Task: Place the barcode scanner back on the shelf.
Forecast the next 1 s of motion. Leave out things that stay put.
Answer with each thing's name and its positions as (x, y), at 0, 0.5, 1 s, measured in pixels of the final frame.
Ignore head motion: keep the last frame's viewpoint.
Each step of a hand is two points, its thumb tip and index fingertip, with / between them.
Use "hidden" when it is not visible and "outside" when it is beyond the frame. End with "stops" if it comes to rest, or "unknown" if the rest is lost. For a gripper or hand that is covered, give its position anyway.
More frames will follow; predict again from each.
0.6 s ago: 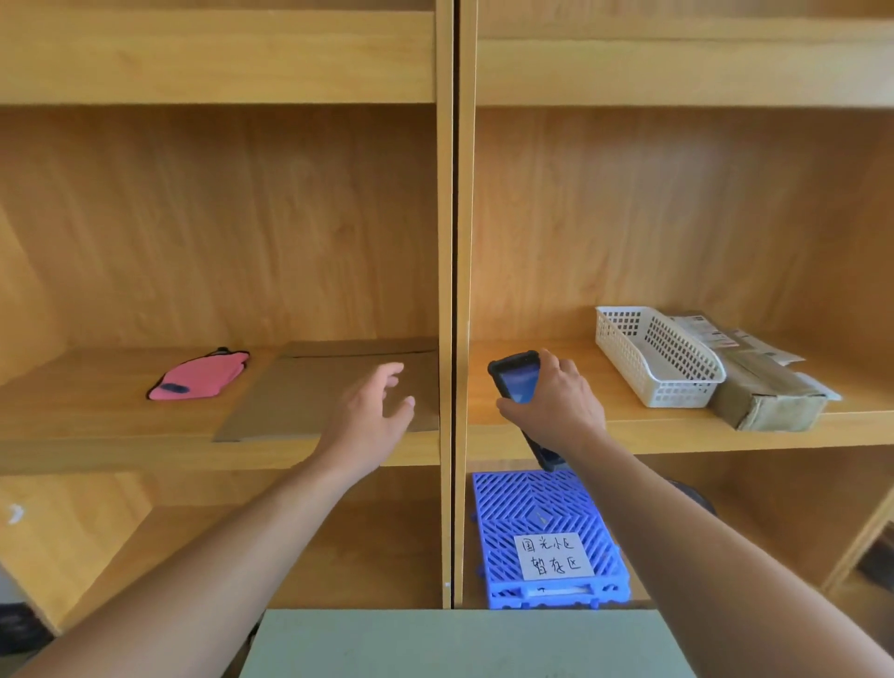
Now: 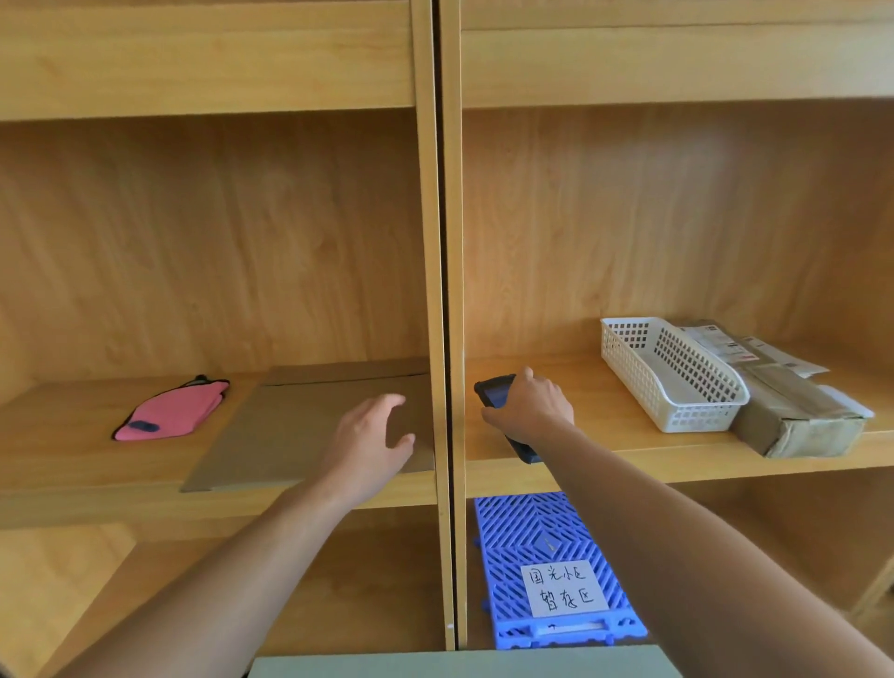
left hand: (411, 429)/(402, 391) (401, 437)/(400, 402) (401, 440)/(408, 413)
right hand: (483, 411)/(522, 382) (482, 404)/(520, 377) (477, 400)/(525, 355)

